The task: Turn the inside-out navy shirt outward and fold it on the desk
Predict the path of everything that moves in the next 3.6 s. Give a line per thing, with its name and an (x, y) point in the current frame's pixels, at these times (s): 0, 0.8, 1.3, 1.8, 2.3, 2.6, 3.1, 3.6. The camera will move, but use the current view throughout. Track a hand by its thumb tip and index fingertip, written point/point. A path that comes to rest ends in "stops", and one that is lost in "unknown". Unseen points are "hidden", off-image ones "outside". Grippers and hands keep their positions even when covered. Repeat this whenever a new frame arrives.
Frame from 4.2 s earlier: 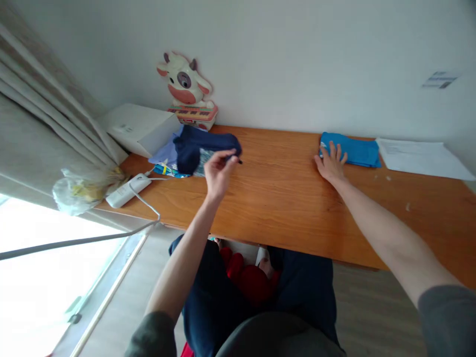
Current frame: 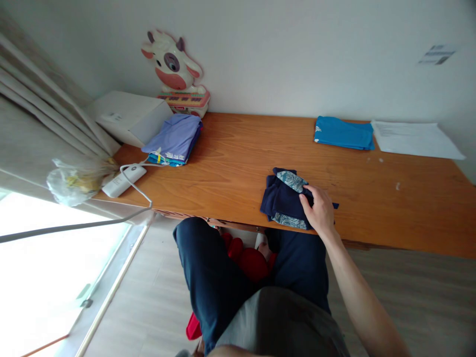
navy shirt with patterned shoulders: (287, 200) (289, 200) (293, 199) (304, 201) (308, 198) (310, 196) (294, 211) (302, 222)
right hand: (302, 195)/(303, 186) (308, 195)/(306, 191) (311, 204)/(310, 197) (339, 190)/(335, 192) (323, 208)/(329, 191) (305, 216)/(304, 205) (310, 226)/(306, 210) (353, 227)/(339, 220)

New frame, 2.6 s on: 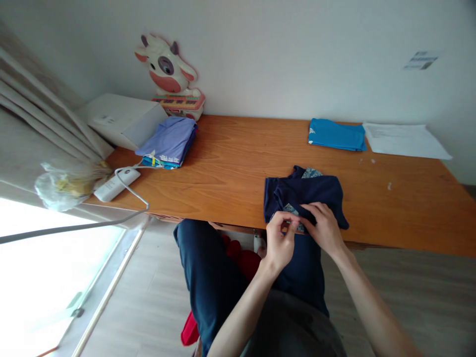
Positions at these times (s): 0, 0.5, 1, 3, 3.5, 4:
navy shirt with patterned shoulders: (303, 197) (288, 212) (295, 223) (250, 254) (278, 311) (290, 275)
left hand: (295, 220)/(297, 220) (290, 242)/(277, 229) (277, 240)/(240, 225) unknown
right hand: (299, 217)/(298, 206) (303, 227)/(299, 211) (345, 227)/(332, 221) (291, 239)/(285, 229) (271, 293)/(245, 270) (309, 225)/(304, 225)

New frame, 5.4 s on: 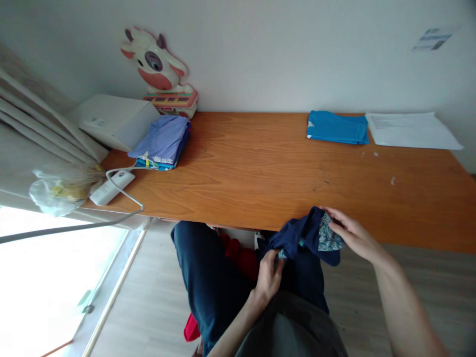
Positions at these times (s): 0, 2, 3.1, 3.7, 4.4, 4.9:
navy shirt with patterned shoulders: (305, 236) (300, 239) (293, 237) (288, 235) (296, 236) (299, 237)
left hand: (282, 259)/(284, 257) (243, 253)/(243, 254) (240, 245)/(239, 243) (233, 239)/(231, 236) (248, 246)/(252, 246) (257, 242)/(260, 245)
right hand: (326, 223)/(320, 209) (334, 216)/(338, 223) (334, 215)/(330, 212) (331, 215)/(332, 215) stops

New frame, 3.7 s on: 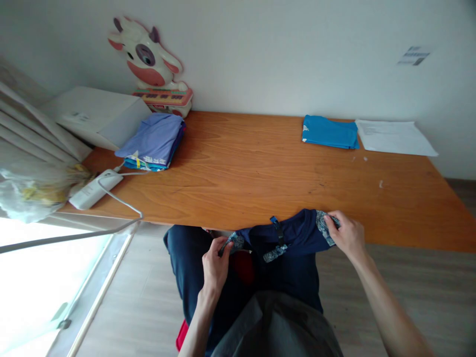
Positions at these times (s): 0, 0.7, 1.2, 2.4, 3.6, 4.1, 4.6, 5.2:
navy shirt with patterned shoulders: (285, 237) (292, 238) (295, 239) (310, 314) (278, 194) (278, 196) (282, 216) (282, 214)
left hand: (230, 242)/(228, 239) (245, 250)/(249, 249) (254, 244)/(256, 247) (223, 278)/(222, 283) (242, 174)/(246, 169) (245, 237)/(242, 232) (246, 267)/(246, 260) (235, 277)/(230, 262)
right hand: (326, 217)/(326, 217) (325, 216)/(328, 220) (325, 216)/(327, 219) (398, 268)/(391, 277) (313, 184)/(315, 174) (288, 248)/(296, 254) (322, 268)/(319, 261) (332, 284)/(334, 278)

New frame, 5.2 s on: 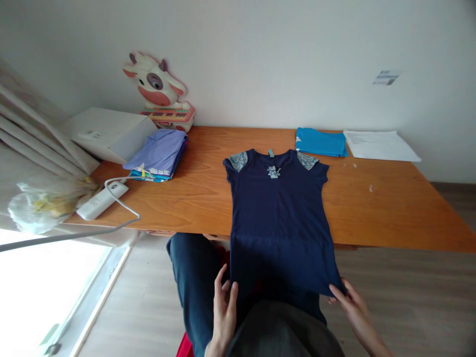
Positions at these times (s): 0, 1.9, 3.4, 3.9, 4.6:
navy shirt with patterned shoulders: (280, 220) (286, 208) (277, 195) (275, 195) (279, 194)
left hand: (236, 283)/(231, 269) (225, 186)/(224, 193) (227, 173)/(223, 172) (244, 174)/(243, 165) (241, 188)/(242, 183)
right hand: (332, 289)/(334, 283) (352, 189)/(352, 196) (317, 178)/(323, 176) (302, 176)/(299, 167) (311, 200)/(308, 189)

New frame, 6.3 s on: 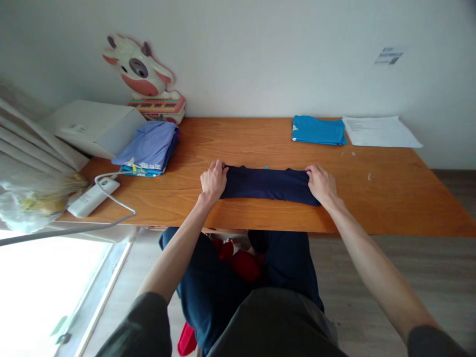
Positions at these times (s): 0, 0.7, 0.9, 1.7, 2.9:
navy shirt with patterned shoulders: (266, 184) (267, 185) (267, 185) (265, 199) (256, 209)
left hand: (228, 168)/(227, 165) (263, 184)/(261, 168) (263, 184)/(261, 168) (262, 199)/(258, 180) (220, 233)/(213, 230)
right hand: (309, 171)/(304, 170) (267, 183)/(266, 170) (264, 181)/(264, 168) (263, 196)/(261, 180) (242, 240)/(243, 203)

